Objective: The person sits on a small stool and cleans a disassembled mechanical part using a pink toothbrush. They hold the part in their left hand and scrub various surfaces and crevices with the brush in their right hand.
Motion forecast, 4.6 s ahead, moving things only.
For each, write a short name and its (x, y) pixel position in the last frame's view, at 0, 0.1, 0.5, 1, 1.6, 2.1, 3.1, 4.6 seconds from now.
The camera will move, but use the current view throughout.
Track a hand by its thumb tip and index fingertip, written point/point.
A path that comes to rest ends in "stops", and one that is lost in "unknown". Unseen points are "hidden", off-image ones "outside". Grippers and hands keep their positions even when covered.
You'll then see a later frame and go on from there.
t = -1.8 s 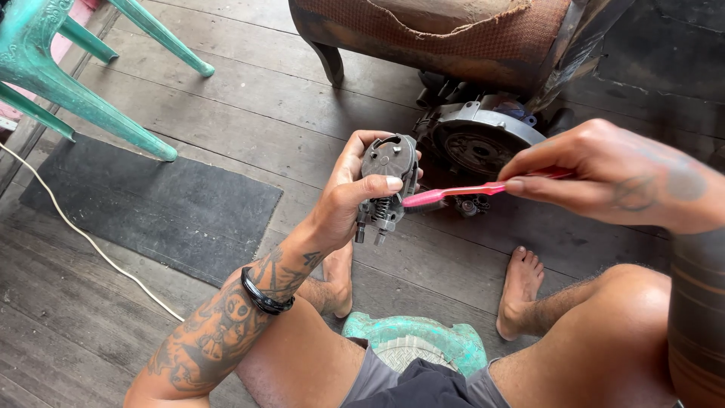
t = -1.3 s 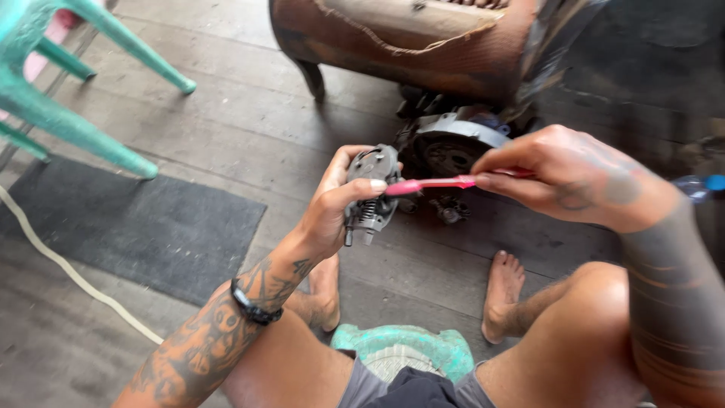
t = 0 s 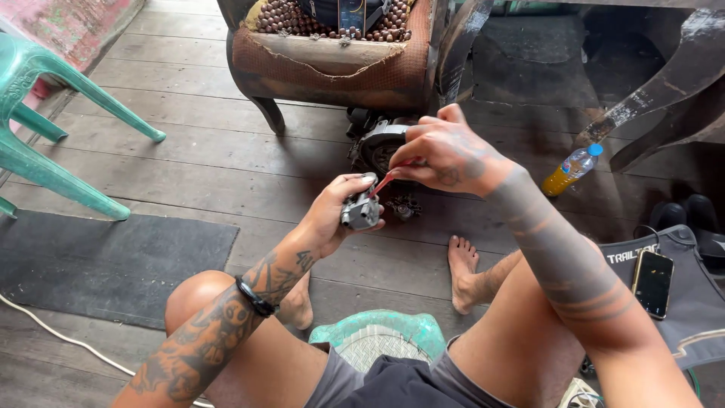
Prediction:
grey metal mechanical part with spring: (361, 210) (367, 212) (375, 224) (338, 200) (350, 192) (350, 169) (355, 147) (330, 149)
pink toothbrush: (392, 176) (395, 178) (402, 195) (366, 202) (374, 200) (377, 184) (387, 112) (361, 146)
left hand: (371, 176)/(367, 177) (374, 179)/(369, 181) (382, 194)/(378, 195) (355, 195)/(339, 173) (366, 186)/(360, 169) (366, 164)/(367, 147) (356, 127)/(366, 132) (330, 134)/(337, 122)
right hand: (393, 176)/(406, 173) (399, 176)/(410, 172) (400, 200)/(413, 191) (370, 198)/(390, 206) (374, 199)/(392, 217) (380, 181)/(394, 200) (383, 115)/(395, 104) (368, 139)/(393, 149)

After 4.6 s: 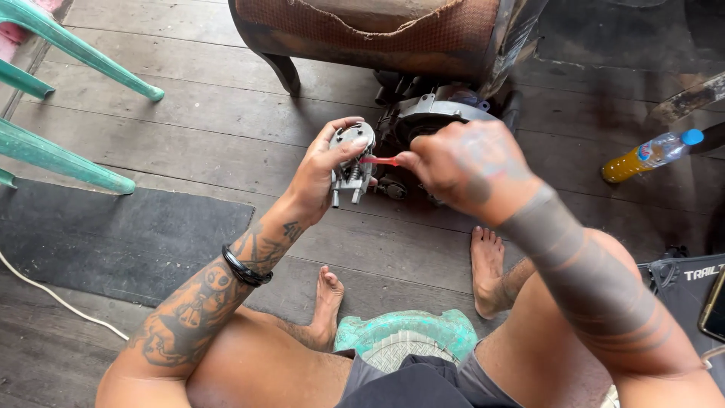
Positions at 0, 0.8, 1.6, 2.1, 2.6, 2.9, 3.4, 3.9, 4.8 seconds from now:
grey metal mechanical part with spring: (353, 159) (357, 156) (359, 154) (369, 171) (376, 170) (371, 170) (379, 177) (380, 183) (380, 191)
pink toothbrush: (395, 161) (402, 165) (414, 151) (436, 121) (456, 114) (467, 108) (459, 111) (439, 141) (422, 155)
left hand: (355, 143)/(362, 121) (362, 127)/(370, 110) (360, 117)/(371, 117) (368, 145)/(392, 148) (362, 145)/(396, 139) (354, 142)/(398, 139) (366, 156)/(400, 138) (369, 166)/(400, 145) (371, 172)/(407, 158)
right hand: (406, 154)/(437, 167) (418, 159)/(442, 179) (430, 155)/(443, 157) (438, 128)/(451, 116) (472, 116)/(466, 101) (486, 110)/(475, 101) (469, 114)/(459, 101) (452, 141)/(443, 132) (432, 158)/(429, 144)

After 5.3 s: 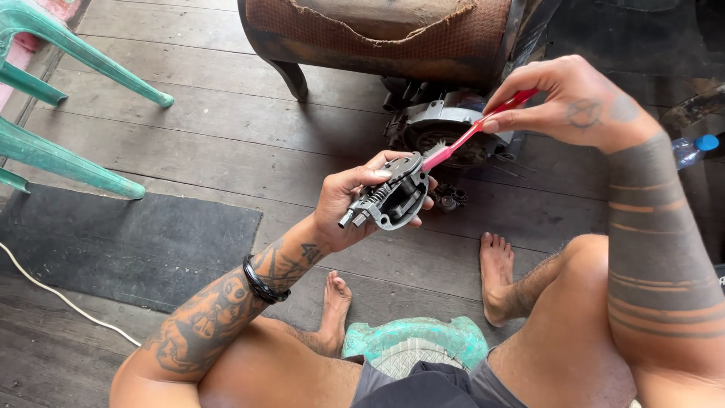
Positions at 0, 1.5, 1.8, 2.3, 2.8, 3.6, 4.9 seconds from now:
pink toothbrush: (477, 127) (496, 133) (502, 119) (485, 137) (473, 141) (477, 150) (470, 153)
left hand: (381, 175)/(415, 158) (382, 183)/(419, 156) (381, 180)/(416, 156) (378, 180)/(412, 155) (379, 181)/(411, 157) (374, 178)/(410, 157) (368, 184)/(410, 155)
right hand: (490, 130)/(487, 117) (512, 135)/(514, 126) (519, 119)/(518, 112) (499, 137)/(501, 127) (485, 140)/(495, 131) (491, 149)/(505, 132) (484, 150)/(495, 140)

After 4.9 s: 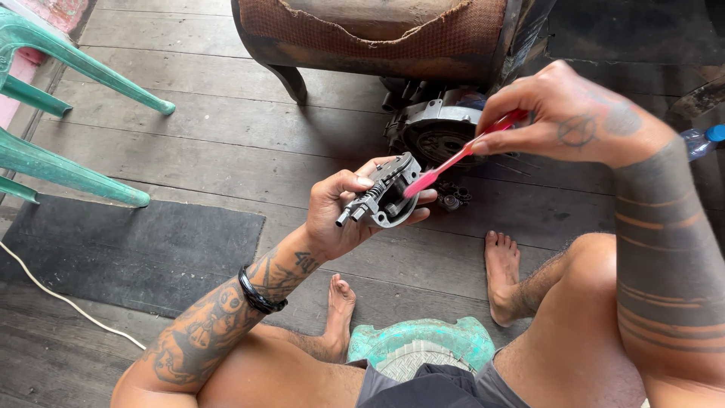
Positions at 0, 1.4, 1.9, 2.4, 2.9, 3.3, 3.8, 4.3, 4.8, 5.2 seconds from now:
grey metal mechanical part with spring: (386, 192) (390, 187) (391, 192) (392, 192) (391, 193) (391, 194) (376, 195) (358, 252) (361, 309) (433, 283)
pink toothbrush: (464, 152) (455, 163) (461, 160) (451, 167) (456, 164) (465, 154) (447, 179) (435, 265) (456, 326) (485, 293)
left hand: (361, 186)/(404, 156) (365, 184)/(403, 155) (364, 189)/(407, 156) (364, 190)/(408, 156) (364, 191)/(408, 157) (364, 192)/(409, 157) (356, 173)/(393, 158) (339, 234)/(361, 211) (338, 307)/(351, 269) (418, 276)/(437, 243)
right hand: (478, 148)/(490, 138) (463, 160)/(476, 150) (474, 159)/(485, 149) (463, 165)/(468, 157) (466, 164)/(473, 156) (478, 155)/(488, 144) (470, 182)/(484, 187) (447, 265)/(464, 256) (475, 330)/(481, 313) (497, 303)/(518, 289)

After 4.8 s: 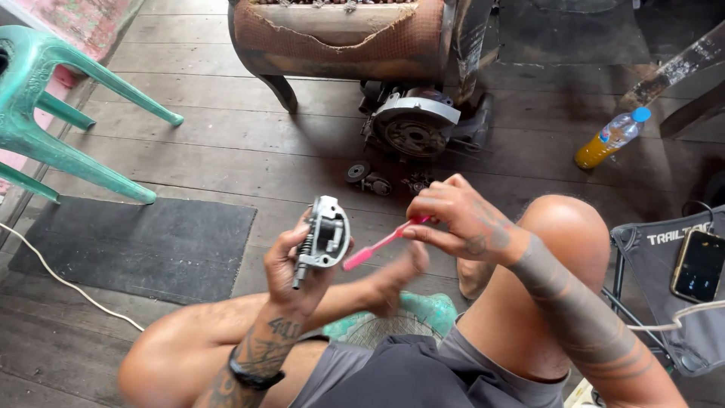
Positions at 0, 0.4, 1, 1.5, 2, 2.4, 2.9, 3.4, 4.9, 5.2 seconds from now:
grey metal mechanical part with spring: (323, 236) (390, 225) (368, 220) (365, 223) (388, 210) (399, 204) (387, 198) (379, 199) (365, 198) (363, 198)
pink toothbrush: (393, 236) (424, 219) (406, 202) (379, 218) (414, 168) (421, 159) (428, 135) (383, 170) (400, 163) (399, 168)
left hand: (303, 231)/(315, 205) (376, 218)/(393, 193) (356, 216)/(369, 195) (351, 218)/(362, 200) (373, 203)/(388, 184) (385, 195)/(397, 182) (373, 191)/(382, 180) (367, 198)/(372, 178) (352, 196)/(358, 174) (354, 196)/(355, 175)
right hand: (406, 235)/(415, 228) (431, 224)/(451, 216) (403, 204)/(431, 190) (385, 215)/(397, 201) (421, 166)/(442, 147) (427, 154)/(444, 145) (434, 132)/(449, 124) (394, 167)/(394, 161) (405, 160)/(414, 153) (404, 160)/(414, 154)

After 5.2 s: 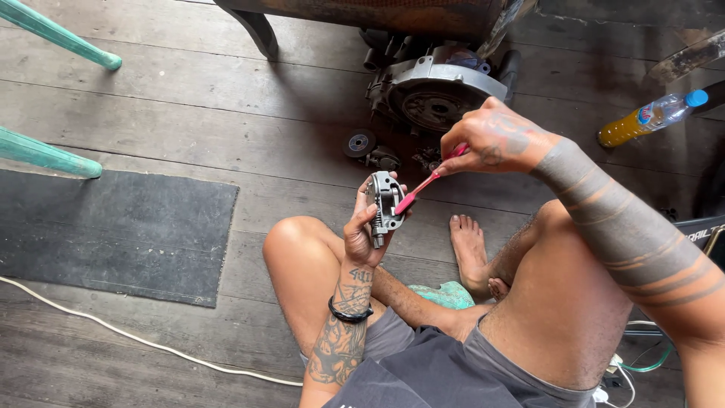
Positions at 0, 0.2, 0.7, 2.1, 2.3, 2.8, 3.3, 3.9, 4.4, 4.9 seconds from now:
pink toothbrush: (434, 176) (431, 175) (423, 182) (427, 161) (434, 156) (436, 163) (430, 160) (425, 172) (424, 160) (429, 163)
left hand: (374, 205)/(373, 175) (374, 206)/(369, 178) (359, 204)/(365, 176) (371, 214)/(384, 178) (372, 214)/(383, 178) (371, 212)/(382, 175) (362, 208)/(367, 180) (369, 210)/(372, 177) stops
right hand: (442, 168)/(451, 158) (438, 176)/(449, 165) (433, 179)/(440, 174) (433, 163)/(445, 150) (443, 157)/(457, 145) (443, 164)/(458, 153) (436, 158)/(449, 154) (435, 169)/(441, 159) (434, 161)/(444, 148) (437, 165)/(448, 153)

